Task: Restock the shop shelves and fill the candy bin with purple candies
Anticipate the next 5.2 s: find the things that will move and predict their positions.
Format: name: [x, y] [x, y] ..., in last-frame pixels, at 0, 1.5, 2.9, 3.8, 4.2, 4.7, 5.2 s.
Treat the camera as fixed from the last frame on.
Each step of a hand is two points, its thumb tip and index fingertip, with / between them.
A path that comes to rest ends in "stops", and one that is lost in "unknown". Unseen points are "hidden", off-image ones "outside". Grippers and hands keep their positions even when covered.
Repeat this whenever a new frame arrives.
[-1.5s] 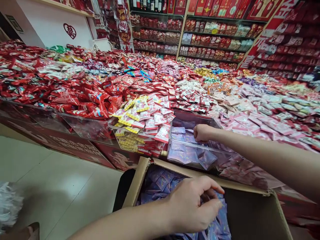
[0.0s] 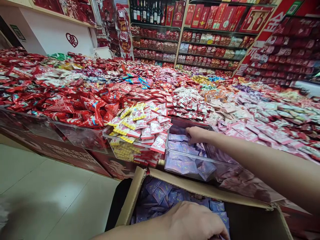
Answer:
left hand: outside outside outside/[209, 239] outside outside/[203, 238] stops
right hand: [192, 144]/[188, 137] [191, 146]/[189, 142] [192, 154]/[187, 148] [178, 154]/[173, 153] [175, 148]/[172, 148] [205, 157]/[199, 159] [206, 170]/[206, 166]

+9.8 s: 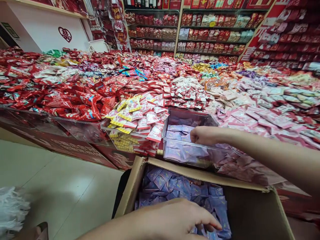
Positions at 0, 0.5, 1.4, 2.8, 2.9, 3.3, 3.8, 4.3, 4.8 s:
small bunch of purple candy packets: hidden hidden hidden hidden hidden hidden [209, 195] [222, 187] [211, 182]
left hand: outside/[227, 233] outside outside [183, 235]/[181, 213] [181, 229]/[179, 209] [191, 220]/[192, 200] [213, 218]/[213, 183] [226, 168]/[216, 176] [216, 166]/[203, 171]
right hand: [198, 144]/[194, 144] [194, 143]/[190, 147] [189, 140]/[190, 135] [185, 194]/[184, 178] [180, 187]/[180, 172] [186, 194]/[180, 190] [210, 195]/[200, 182] [227, 177]/[221, 182] [222, 179]/[215, 182]

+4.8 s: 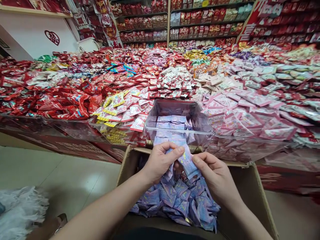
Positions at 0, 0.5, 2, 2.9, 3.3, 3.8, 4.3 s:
small bunch of purple candy packets: [185, 162] [179, 165] [157, 154] [176, 161] [183, 165] [185, 110] hidden
left hand: [187, 148]/[179, 154] [177, 154]/[172, 160] [152, 142]/[154, 141] [180, 162]/[175, 145] [185, 173]/[179, 151] [188, 185]/[193, 179] [189, 204]/[196, 194]
right hand: [194, 158]/[191, 163] [184, 170]/[183, 164] [158, 168]/[165, 172] [183, 162]/[183, 160] [190, 159]/[192, 165] [193, 106]/[191, 99] [181, 131]/[179, 130]

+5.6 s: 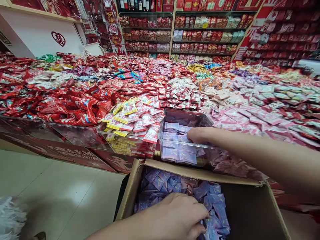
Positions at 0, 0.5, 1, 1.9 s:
left hand: [203, 233]/[210, 222] [200, 237]/[199, 226] [193, 228]/[192, 219] [188, 224]/[187, 216]
right hand: [198, 142]/[193, 143] [195, 134]/[195, 139] [191, 146]/[185, 142] [190, 143]/[187, 141]

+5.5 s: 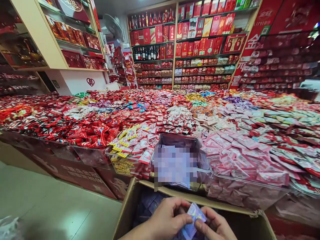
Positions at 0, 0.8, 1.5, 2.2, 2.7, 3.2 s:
purple candy packet: [193, 221] [196, 202] [191, 210] [193, 162] hidden hidden
left hand: [194, 221]/[193, 208] [187, 201]/[184, 187] [189, 212]/[186, 188] [189, 219]/[192, 201] [188, 223]/[195, 207] [190, 230]/[199, 218]
right hand: [198, 218]/[198, 221] [202, 213]/[196, 206] [195, 215]/[195, 209] [198, 158]/[195, 159] [188, 179]/[194, 174] [192, 176]/[197, 174]

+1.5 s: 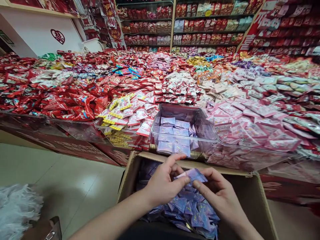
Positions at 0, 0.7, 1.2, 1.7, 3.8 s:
purple candy packet: [192, 177] [195, 133] hidden hidden hidden
left hand: [191, 179]/[187, 158] [190, 185]/[193, 169] [189, 189]/[196, 174] [191, 193]/[199, 183] [174, 157]/[175, 162]
right hand: [196, 181]/[195, 175] [201, 129]/[197, 130] [186, 149]/[193, 145] [191, 146]/[196, 145] [190, 148]/[193, 148]

